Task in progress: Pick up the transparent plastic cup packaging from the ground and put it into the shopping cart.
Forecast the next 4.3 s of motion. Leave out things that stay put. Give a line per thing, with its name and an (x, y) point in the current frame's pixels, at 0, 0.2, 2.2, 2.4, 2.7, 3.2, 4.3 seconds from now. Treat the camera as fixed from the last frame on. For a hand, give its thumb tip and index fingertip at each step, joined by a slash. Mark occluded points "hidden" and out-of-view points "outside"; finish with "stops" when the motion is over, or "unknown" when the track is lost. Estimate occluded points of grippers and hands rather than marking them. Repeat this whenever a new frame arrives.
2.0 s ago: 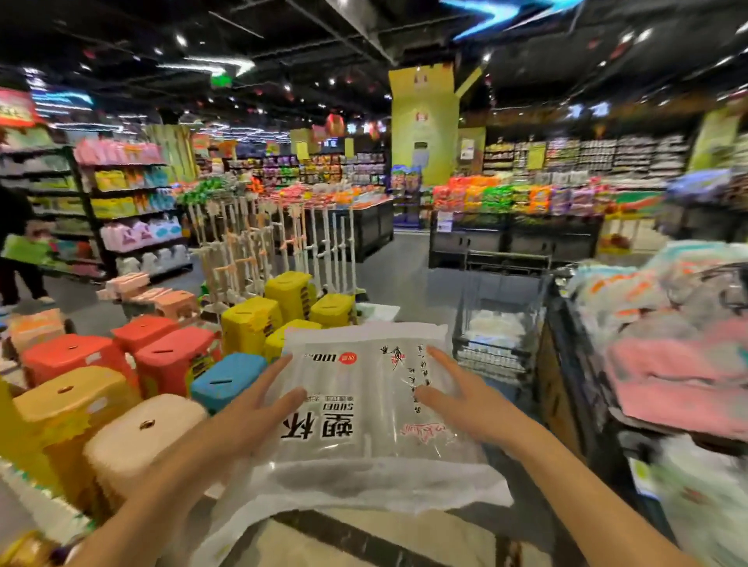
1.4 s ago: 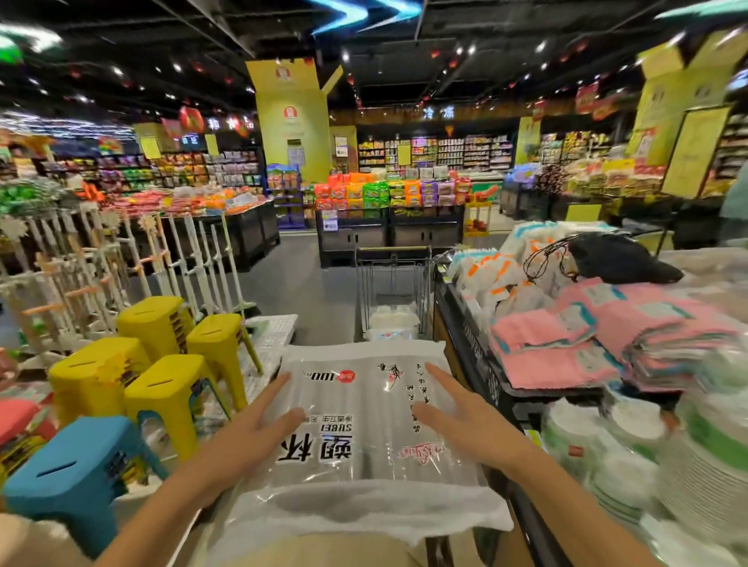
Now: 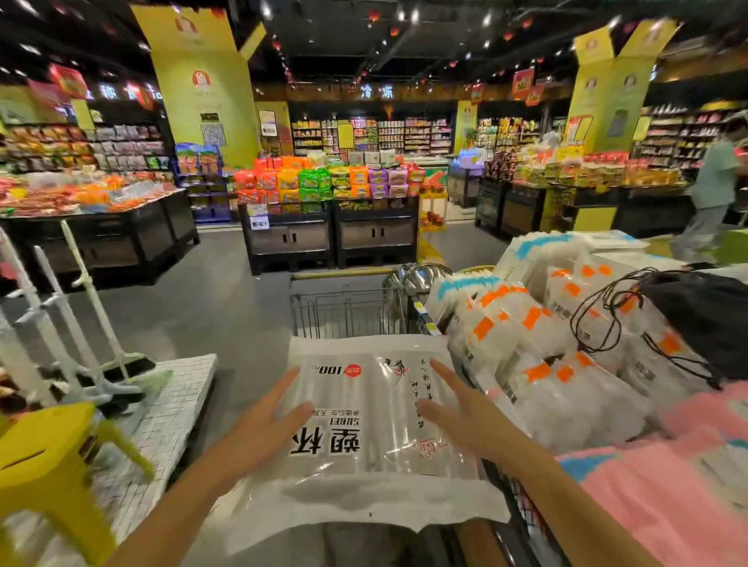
transparent pack of plastic cups: (372, 423) (370, 379) (353, 390) (357, 399) (357, 399) hidden hidden
left hand: (314, 400)/(301, 360) (327, 360)/(313, 331) (326, 381)/(323, 380) (311, 351)/(313, 355) (290, 322)/(281, 324) (201, 369)/(185, 369) unknown
right hand: (417, 398)/(430, 357) (409, 364)/(416, 332) unknown

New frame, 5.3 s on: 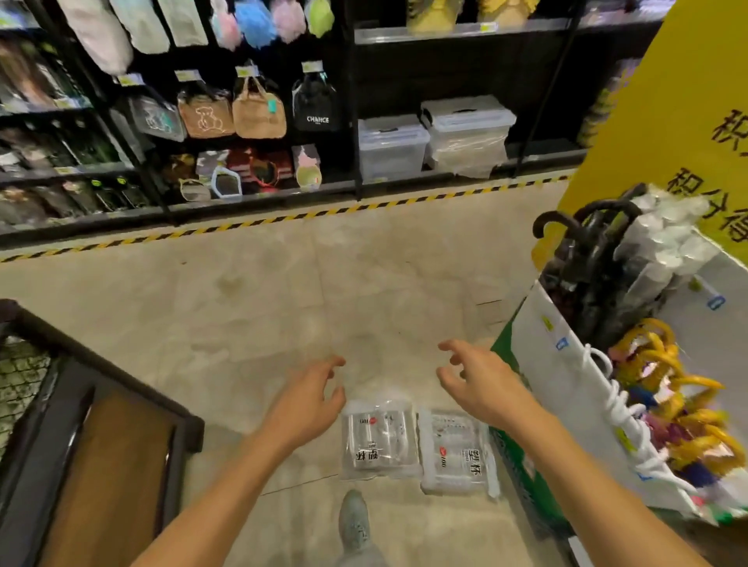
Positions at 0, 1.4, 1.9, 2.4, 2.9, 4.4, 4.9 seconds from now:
transparent pack of plastic cups: (380, 441) (375, 424) (410, 273) (526, 139) (690, 168) hidden hidden
left hand: (341, 384)/(344, 360) (355, 415)/(351, 396) (375, 255)/(373, 224) (483, 80)/(485, 41) (659, 60)/(689, 20) unknown
right hand: (436, 368)/(436, 344) (394, 409)/(398, 390) (446, 251)/(454, 225) (615, 78)/(638, 50) outside unknown

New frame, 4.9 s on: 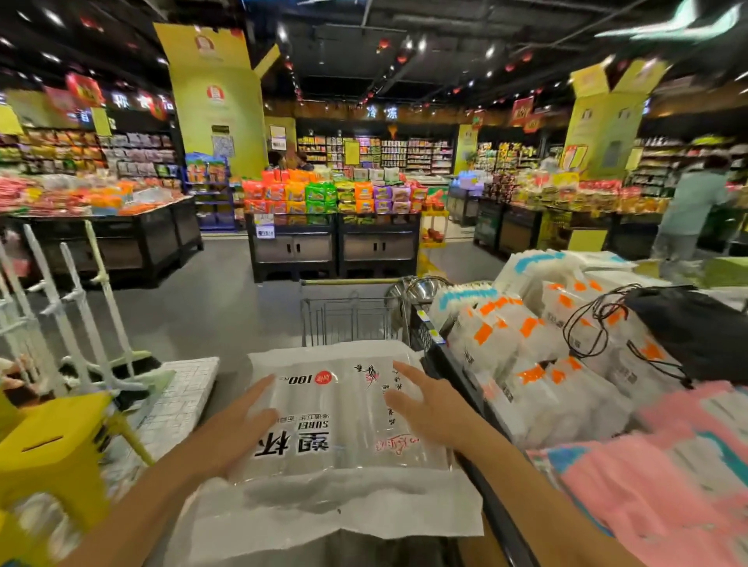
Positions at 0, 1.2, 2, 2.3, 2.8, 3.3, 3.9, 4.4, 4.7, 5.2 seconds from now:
transparent pack of plastic cups: (337, 427) (361, 322) (359, 354) (359, 344) (364, 346) (364, 346) hidden hidden hidden hidden
left hand: (278, 407)/(280, 371) (336, 321)/(333, 307) (344, 358)/(342, 344) (340, 340)/(336, 338) (334, 280)/(329, 284) (334, 261)/(320, 260) (179, 370)/(135, 383) unknown
right hand: (383, 386)/(394, 354) (380, 321)/(385, 312) (379, 360)/(379, 345) (379, 345)/(382, 338) (369, 286)/(365, 281) (362, 260)/(355, 257) (217, 333)/(193, 329) outside unknown

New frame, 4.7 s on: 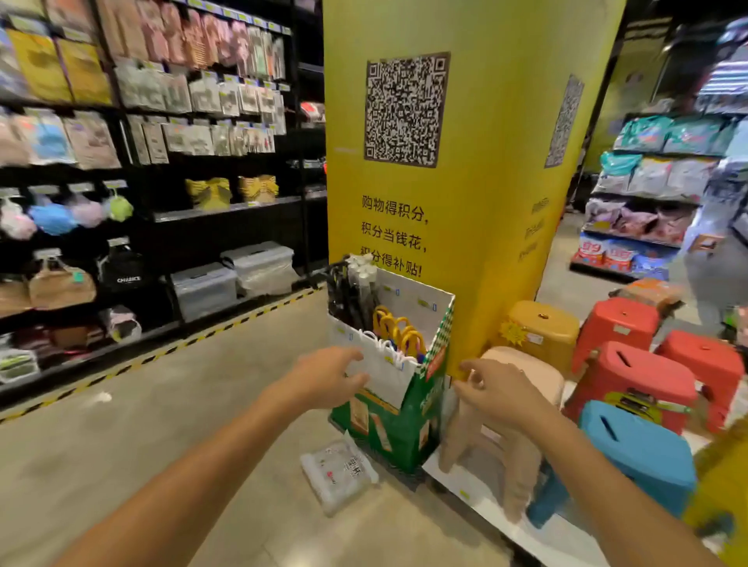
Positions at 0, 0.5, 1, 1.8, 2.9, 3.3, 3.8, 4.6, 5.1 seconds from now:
transparent pack of plastic cups: (339, 472) (339, 472) (339, 472) (339, 472) (335, 471) (354, 459) (386, 385) (372, 470) outside
left hand: (370, 373)/(364, 354) (320, 299)/(322, 291) (313, 280)/(317, 275) (333, 337)/(343, 332) (327, 449)/(337, 441) (346, 431)/(358, 424) (373, 343)/(392, 335) (353, 366)/(405, 386) outside
right hand: (452, 379)/(453, 367) (374, 301)/(383, 302) (348, 287)/(355, 289) (363, 352)/(372, 352) (333, 476)/(353, 471) (350, 470)/(371, 462) (375, 388)/(397, 379) (292, 469)/(327, 522) outside

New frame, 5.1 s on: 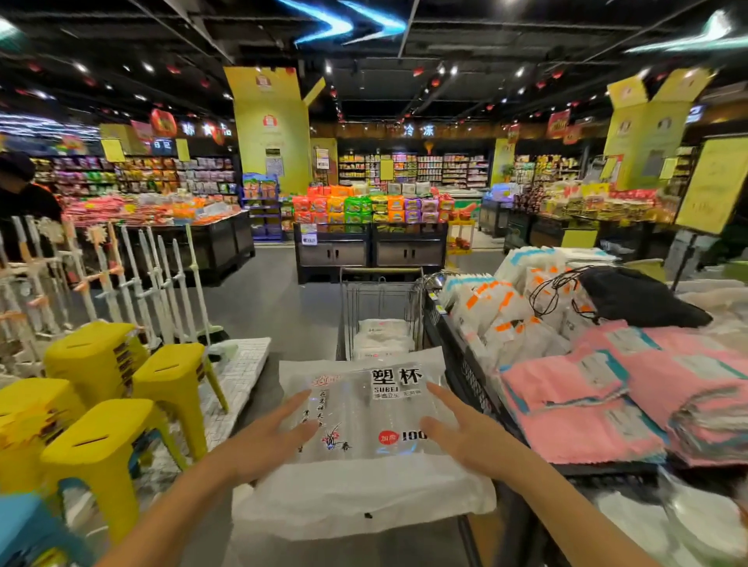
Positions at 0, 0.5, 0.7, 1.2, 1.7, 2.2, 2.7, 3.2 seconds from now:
transparent pack of plastic cups: (365, 430) (351, 344) (355, 328) (378, 288) (369, 290) (378, 330) (383, 351) (383, 345)
left hand: (322, 415)/(316, 382) (322, 328)/(322, 311) (331, 313)/(331, 300) (357, 278)/(354, 269) (351, 281)/(350, 274) (366, 319)/(364, 311) (371, 342)/(366, 336) (368, 337)/(366, 334)
right hand: (420, 415)/(424, 377) (388, 336)/(399, 316) (389, 320)/(401, 304) (403, 283)/(408, 272) (387, 287)/(394, 278) (395, 331)/(401, 319) (399, 357)/(405, 336) (400, 346)/(403, 337)

